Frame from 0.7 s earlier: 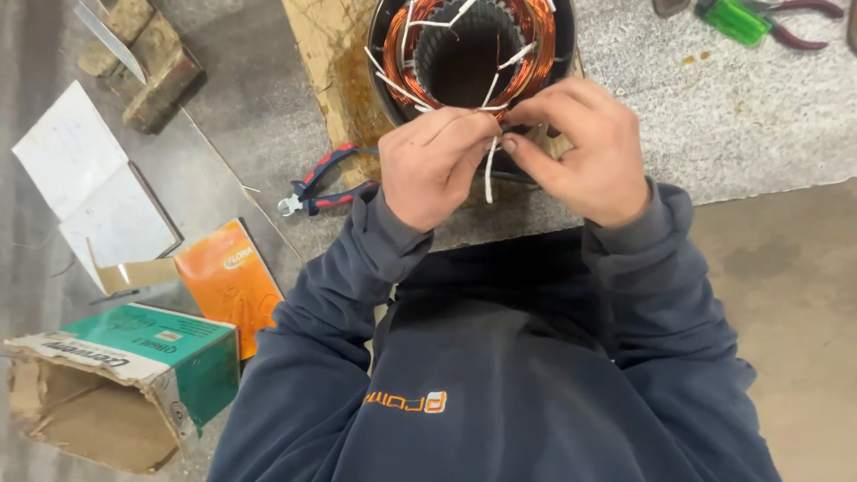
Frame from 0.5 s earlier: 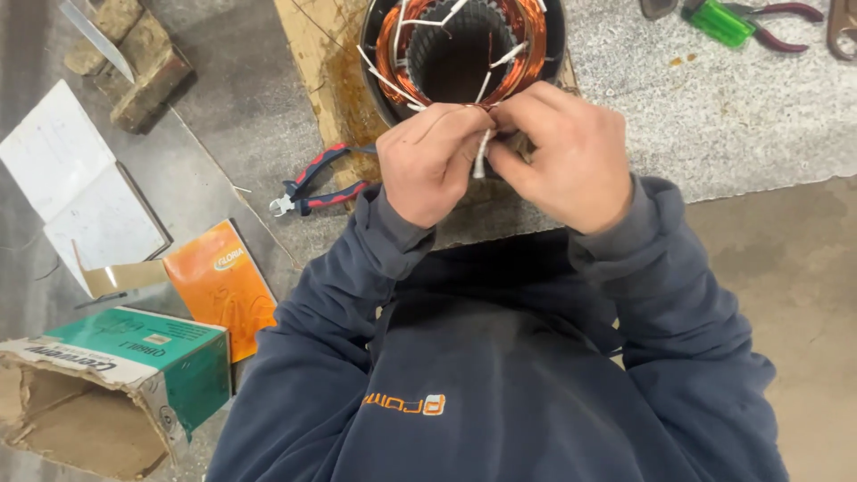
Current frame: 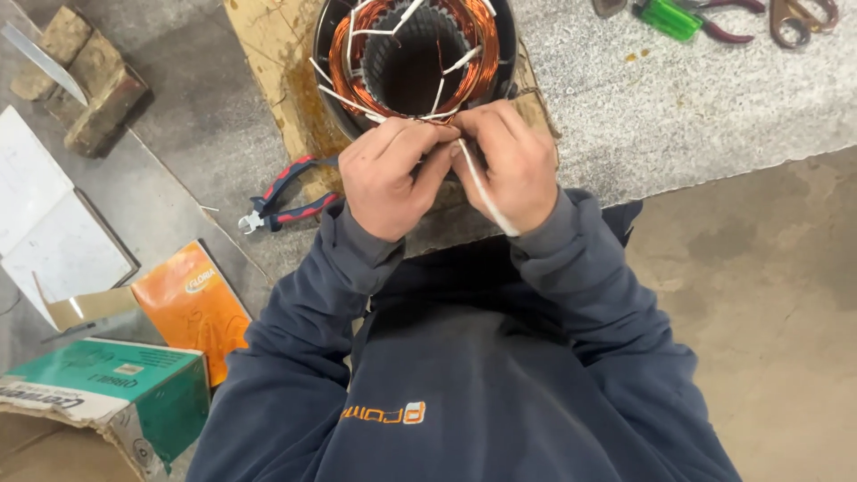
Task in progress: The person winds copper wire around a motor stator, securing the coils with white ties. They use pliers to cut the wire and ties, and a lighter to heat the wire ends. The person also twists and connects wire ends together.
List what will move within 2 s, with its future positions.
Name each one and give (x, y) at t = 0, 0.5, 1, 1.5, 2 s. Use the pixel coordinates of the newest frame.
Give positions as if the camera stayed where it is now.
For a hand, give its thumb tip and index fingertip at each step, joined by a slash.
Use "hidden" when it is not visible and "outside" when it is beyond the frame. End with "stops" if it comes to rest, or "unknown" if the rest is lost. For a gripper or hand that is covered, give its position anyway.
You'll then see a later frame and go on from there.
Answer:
long white-sleeved copper wire lead: (482, 187) (533, 180) (554, 165) (528, 201) (492, 153)
left hand: (451, 143)/(447, 133) (446, 155)/(442, 139) (447, 158)/(436, 154) (431, 166)/(437, 150) (423, 167)/(436, 134)
right hand: (455, 143)/(458, 123) (460, 148)/(464, 139) (473, 152)/(482, 143) (478, 227)/(470, 223) (517, 163)/(504, 145)

